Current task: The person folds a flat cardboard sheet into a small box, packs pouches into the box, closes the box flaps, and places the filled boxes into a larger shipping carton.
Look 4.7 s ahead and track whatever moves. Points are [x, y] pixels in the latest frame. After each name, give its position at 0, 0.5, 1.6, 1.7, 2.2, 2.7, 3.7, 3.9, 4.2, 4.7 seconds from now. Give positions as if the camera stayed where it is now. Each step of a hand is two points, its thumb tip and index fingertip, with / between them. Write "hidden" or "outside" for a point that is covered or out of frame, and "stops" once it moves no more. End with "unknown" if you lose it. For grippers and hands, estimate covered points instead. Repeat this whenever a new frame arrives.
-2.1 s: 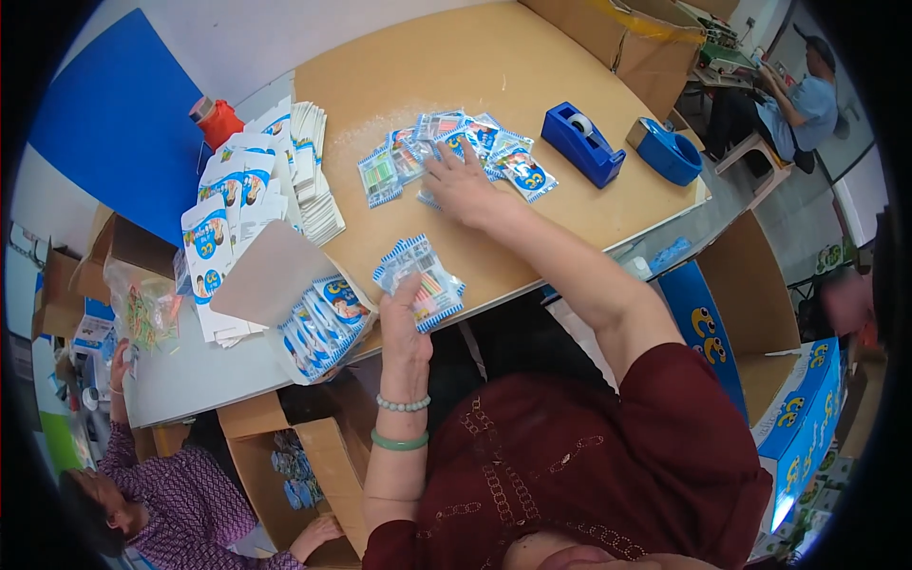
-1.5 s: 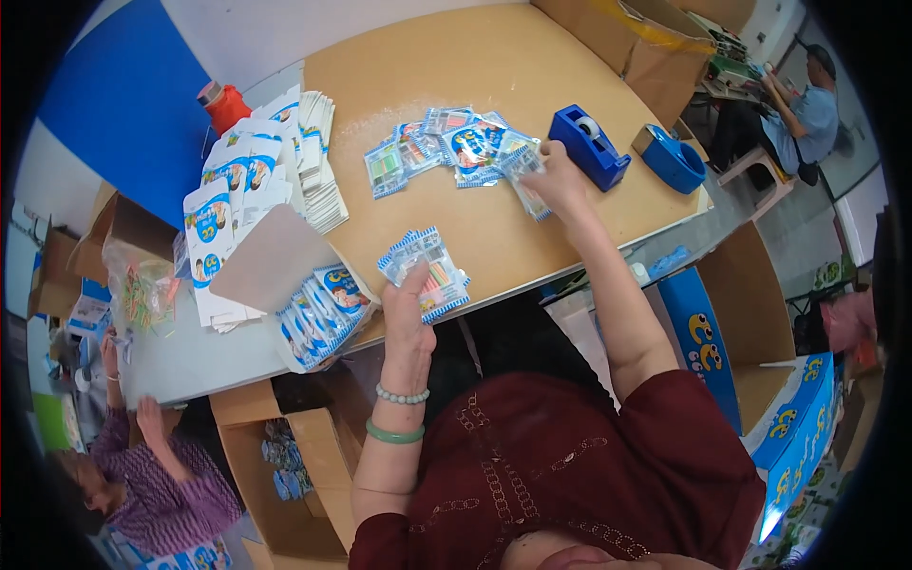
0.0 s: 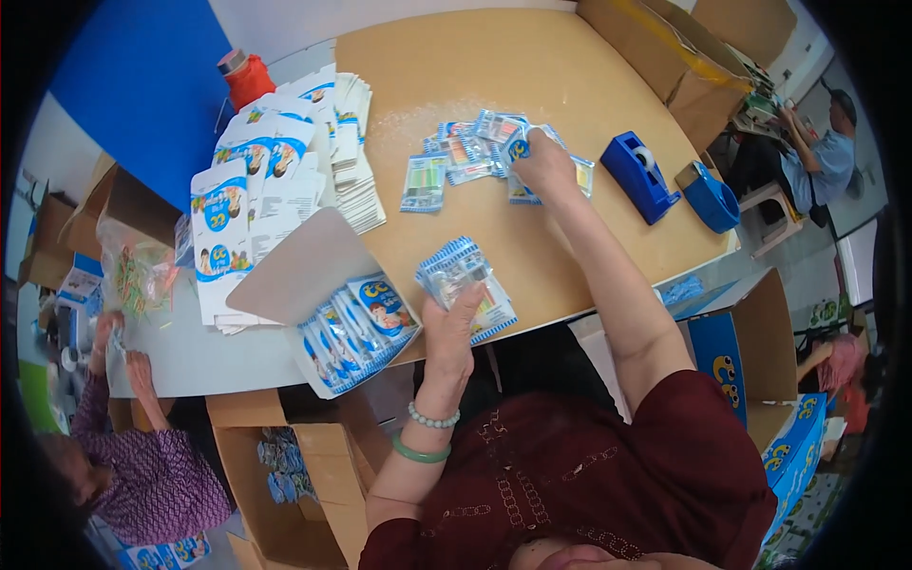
stack of blue and white pouches: [466, 289] [467, 293] [484, 266] [477, 259] [472, 285] stops
blue logo pouch: [519, 148] [431, 192] [510, 250] [496, 245] [482, 284] [472, 289] stops
blue-edged pouch with yellow contents: [579, 178] [579, 178] [579, 178] [579, 178] [568, 178] [553, 161] [525, 123] [495, 128] [515, 98] [552, 167]
left hand: [475, 287]/[465, 268] [479, 287]/[472, 270] [484, 250]/[469, 234] [485, 251]/[473, 237] [482, 275]/[471, 258] [481, 288]/[472, 273] stops
right hand: [518, 159]/[530, 147] [442, 180]/[422, 180] [502, 250]/[492, 219] [493, 256]/[492, 220] [576, 185]/[585, 172] [560, 170]/[560, 146] [529, 139]/[527, 126] [502, 139]/[502, 129] [518, 109]/[519, 88] [552, 176]/[564, 155]

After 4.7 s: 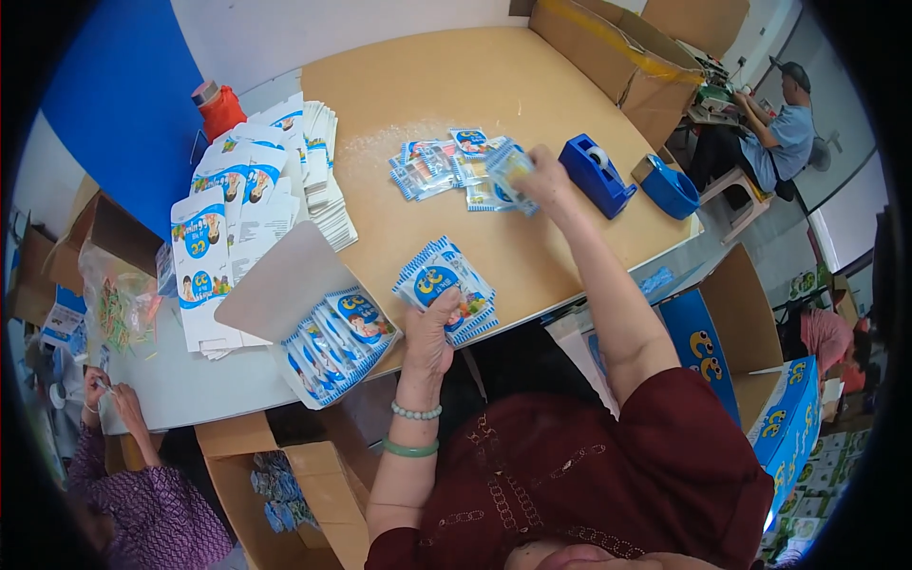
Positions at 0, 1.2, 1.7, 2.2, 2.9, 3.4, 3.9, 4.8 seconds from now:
stack of blue and white pouches: [445, 291] [440, 292] [440, 295] [431, 293] [318, 331] [325, 329] [331, 326] [346, 324]
blue-edged pouch with yellow contents: [513, 174] [480, 133] [503, 168] [490, 277] [324, 332] hidden hidden hidden
left hand: [456, 290]/[449, 278] [447, 292]/[439, 277] [446, 289]/[443, 273] [450, 281]/[441, 268] [301, 313]/[271, 319] [307, 322]/[270, 327] [319, 342]/[292, 333] [335, 318]/[327, 301]
right hand: [514, 183]/[524, 161] [470, 129]/[473, 125] [518, 179]/[519, 151] [493, 275]/[465, 234] [319, 327]/[312, 294] [358, 312]/[353, 295] [363, 327]/[362, 302] [380, 327]/[373, 319]

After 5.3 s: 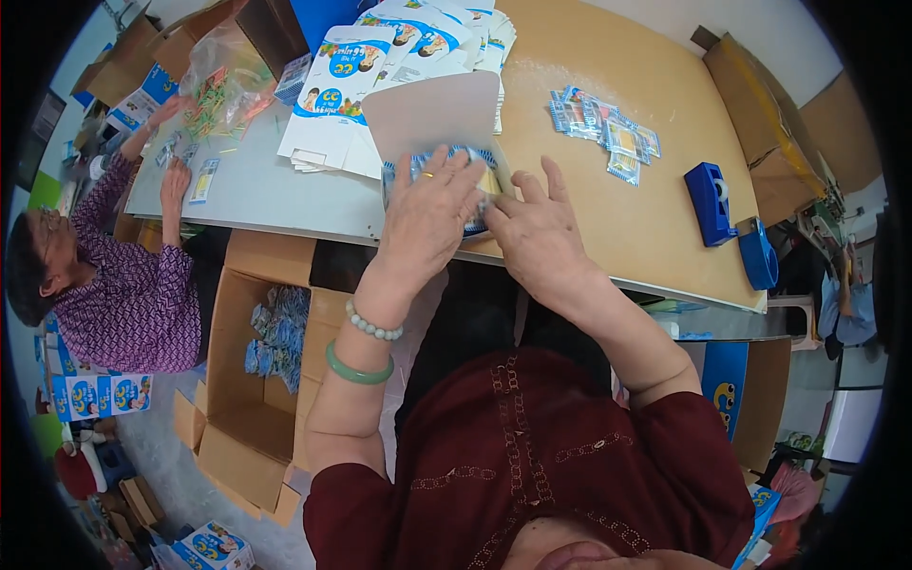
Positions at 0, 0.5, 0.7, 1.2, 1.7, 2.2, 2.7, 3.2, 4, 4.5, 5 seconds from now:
small white and blue printed box: [445, 180] [445, 180] [445, 180] [536, 199] [533, 199] [527, 200] [534, 199] [531, 200] [537, 214] [540, 209] [528, 209]
stack of blue and white pouches: [470, 188] [464, 195] [469, 188] [555, 209] [554, 209] [552, 209] [551, 210] [548, 210] hidden hidden hidden
left hand: [477, 196]/[474, 169] [461, 198]/[461, 178] [357, 183]/[343, 158] [511, 178]/[499, 160] [512, 185]/[498, 165] [461, 164]/[482, 155] [502, 180]/[494, 155] [498, 180]/[497, 148] [492, 226]/[513, 197] [533, 265]/[538, 205] [516, 253]/[540, 204]
right hand: [511, 224]/[497, 210] [501, 200]/[492, 185] [524, 157]/[521, 134] [577, 171]/[561, 155] [534, 211]/[534, 185] [543, 194]/[539, 173] [560, 177]/[556, 149] [562, 183]/[550, 156] [563, 217]/[549, 191] [595, 247]/[571, 200] [568, 247]/[554, 200]

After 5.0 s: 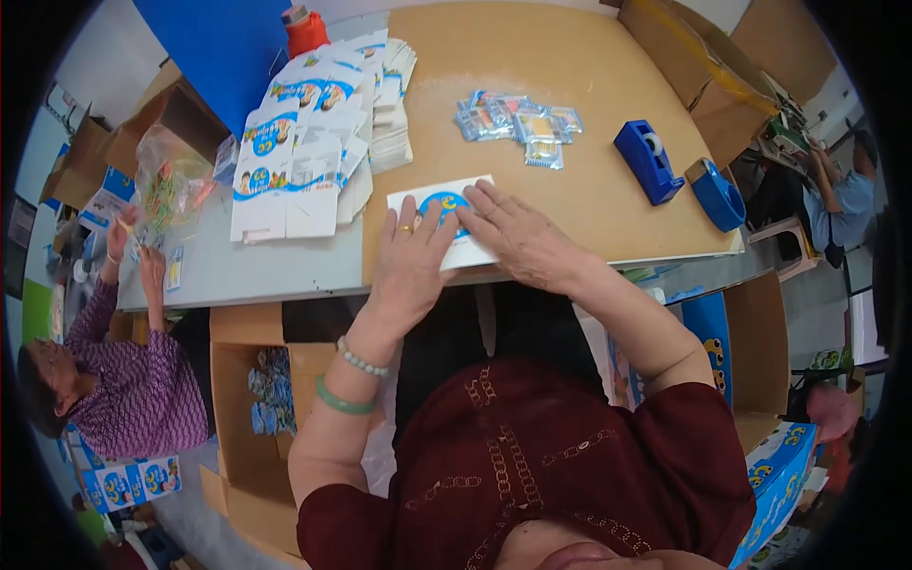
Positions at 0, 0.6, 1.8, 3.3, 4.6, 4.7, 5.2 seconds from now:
left hand: [449, 268]/[455, 217] [454, 243]/[448, 226] [446, 254]/[443, 223] [456, 265]/[456, 234] [455, 258]/[442, 201] [454, 255]/[441, 201] [452, 249]/[443, 206]
right hand: [499, 249]/[469, 209] [514, 229]/[475, 207] [479, 245]/[460, 222] [509, 248]/[487, 229] [484, 242]/[474, 229] [518, 211]/[514, 192] [663, 168]/[663, 173]

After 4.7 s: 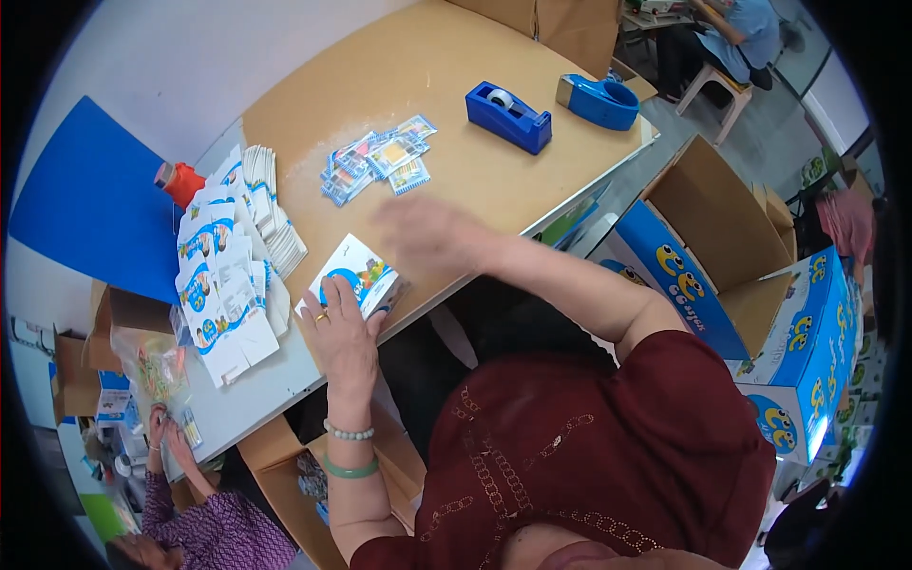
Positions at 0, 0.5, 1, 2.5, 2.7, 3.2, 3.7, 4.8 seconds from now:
small white and blue printed box: [351, 285] [352, 288] [351, 288] [344, 280] [342, 280] [342, 278] [342, 276] [338, 314]
left hand: [378, 315]/[338, 280] [372, 312]/[343, 282] [371, 309]/[355, 282] [370, 300]/[357, 288] [369, 301]/[357, 289] [369, 305]/[363, 291] [379, 295]/[366, 290] [298, 336]/[297, 320]
right hand: [404, 250]/[388, 237] [531, 114]/[536, 117] [543, 112]/[552, 114] [374, 295]/[370, 296] [372, 291]/[368, 286] [379, 292]/[383, 275] [403, 285]/[403, 279] [352, 353]/[309, 311]

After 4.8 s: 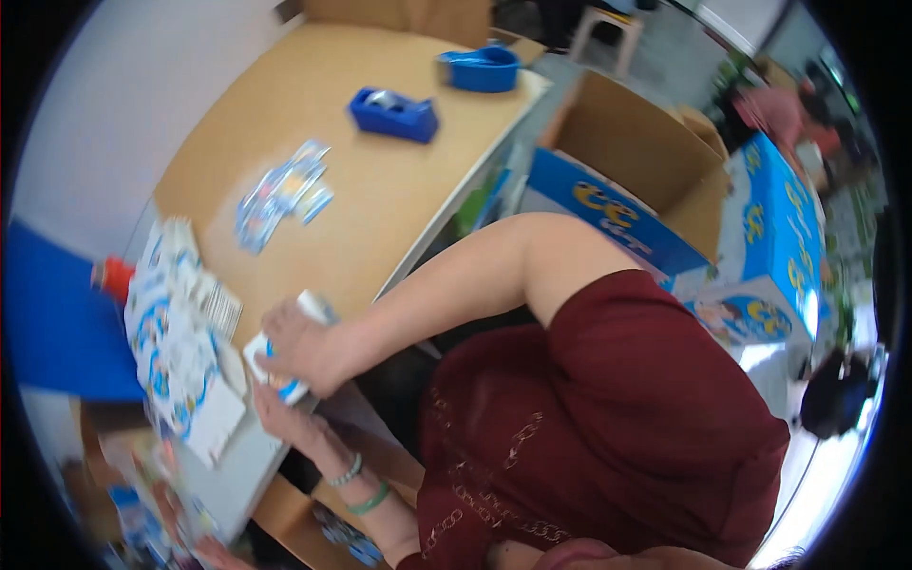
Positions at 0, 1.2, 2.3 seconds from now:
small white and blue printed box: [292, 349] [659, 164] [549, 206]
left hand: [262, 383]/[258, 367] [581, 213]/[597, 194] [492, 227]/[502, 214]
right hand: [316, 384]/[264, 354] [666, 192]/[653, 144] [553, 197]/[556, 201]

